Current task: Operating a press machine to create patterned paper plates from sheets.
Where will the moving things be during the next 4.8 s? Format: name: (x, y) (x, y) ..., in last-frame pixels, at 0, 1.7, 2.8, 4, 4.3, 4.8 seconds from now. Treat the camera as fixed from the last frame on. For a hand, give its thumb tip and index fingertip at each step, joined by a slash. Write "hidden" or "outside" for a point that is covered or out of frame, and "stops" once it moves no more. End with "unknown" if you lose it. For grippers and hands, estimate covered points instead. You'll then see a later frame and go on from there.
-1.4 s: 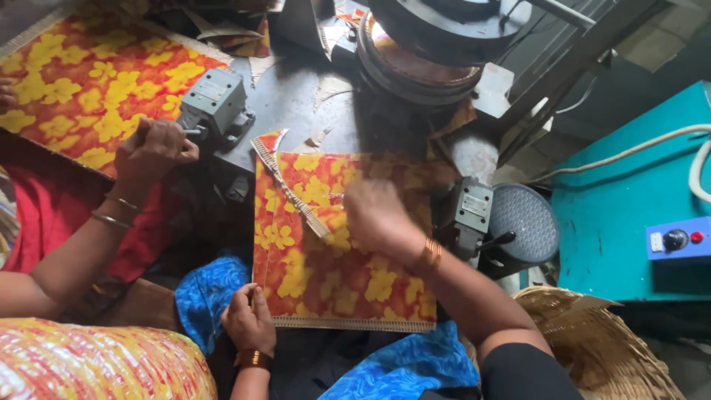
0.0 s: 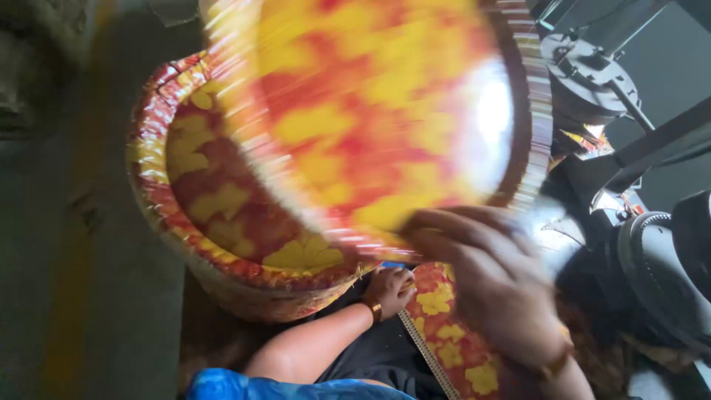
round floral paper plate: (375, 94) (220, 176) stops
floral paper sheet / plate: (467, 333) (534, 340) (647, 322) (676, 324) stops
left hand: (415, 293)/(412, 278) (404, 306)/(405, 294) (405, 308)/(406, 298) (401, 309)/(402, 299) (400, 305)/(401, 297) (395, 304)/(396, 293)
right hand: (441, 265)/(427, 239) outside (610, 345)/(598, 334) (571, 343)/(567, 340) outside outside

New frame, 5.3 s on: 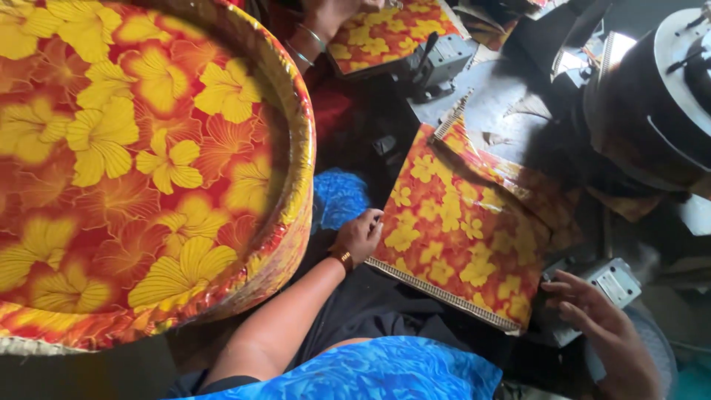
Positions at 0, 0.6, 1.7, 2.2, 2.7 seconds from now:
curved floral paper offcut: (494, 180) (494, 180) (494, 180) (475, 174) (548, 163)
right hand: (565, 307)/(559, 276) (567, 316)/(563, 283) (589, 289)/(594, 277) (480, 188)/(486, 167) (555, 200)/(558, 195)

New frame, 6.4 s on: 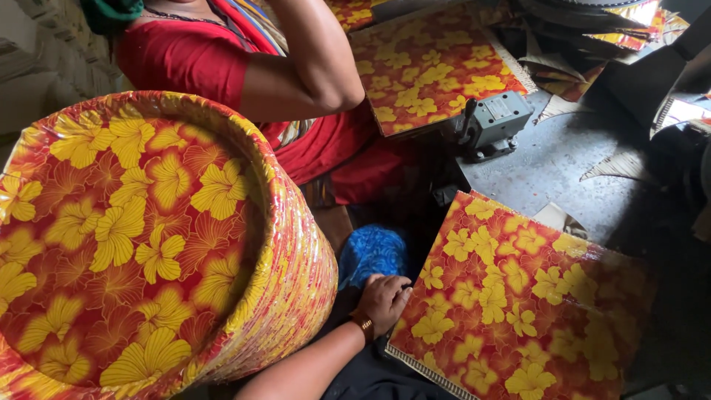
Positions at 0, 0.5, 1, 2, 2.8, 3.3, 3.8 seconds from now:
floral paper sheet / plate: outside outside outside outside (575, 216) (220, 207) (182, 215)
left hand: (409, 291)/(409, 283) (406, 290)/(409, 284) (405, 290)/(408, 286) (402, 280)/(405, 273) (406, 279)/(407, 272) (418, 279)/(417, 275) (400, 285)/(399, 281)

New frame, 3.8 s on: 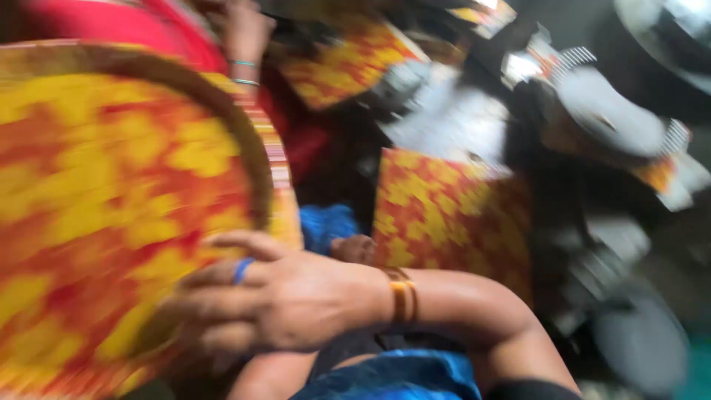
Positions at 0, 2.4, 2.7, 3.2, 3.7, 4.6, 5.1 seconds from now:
floral paper sheet / plate: (117, 222) (53, 274) stops
square floral paper sheet: (450, 222) (450, 222) (440, 221) (439, 220) (435, 220) (472, 181) (593, 144)
left hand: (347, 257)/(344, 254) (367, 259)/(362, 235) (364, 258)/(358, 235) (364, 256)/(354, 234) (365, 255)/(355, 238) (344, 251)/(348, 234) (359, 251)/(356, 236)

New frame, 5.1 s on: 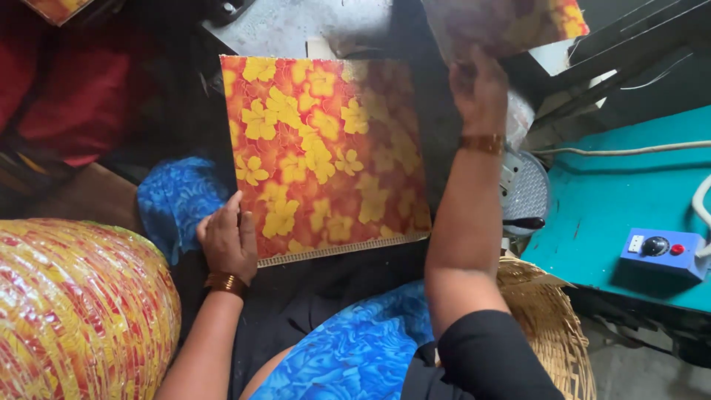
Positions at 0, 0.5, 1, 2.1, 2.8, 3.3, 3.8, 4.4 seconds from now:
square floral paper sheet: (505, 20) (514, 15) (498, 8) stops
left hand: (248, 214)/(240, 194) (247, 214)/(238, 194) (250, 209)/(237, 189) (241, 226)/(224, 205) (239, 231)/(225, 208) (237, 233)/(224, 210) (235, 235)/(222, 210) (231, 223)/(218, 200)
right hand: (482, 48)/(478, 44) (473, 15)/(465, 11) (449, 126)/(445, 113) (467, 255)/(451, 231) unknown

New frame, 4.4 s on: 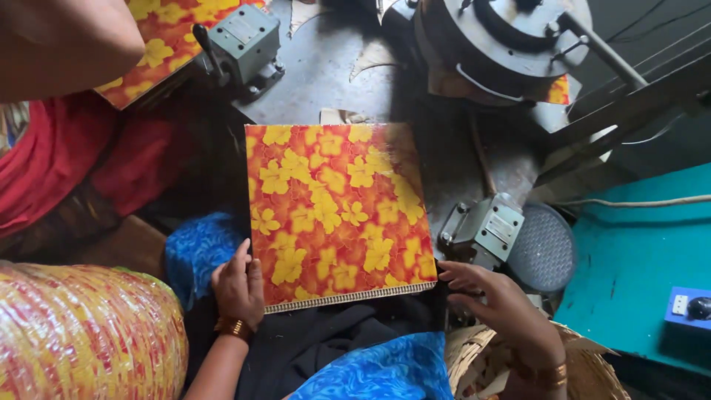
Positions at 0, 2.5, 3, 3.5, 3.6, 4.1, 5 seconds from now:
left hand: (256, 263)/(247, 242) (275, 241)/(268, 227) (275, 244)/(267, 228) (273, 246)/(266, 231) (274, 245)/(267, 233) (252, 248)/(246, 233) (251, 252)/(245, 235)

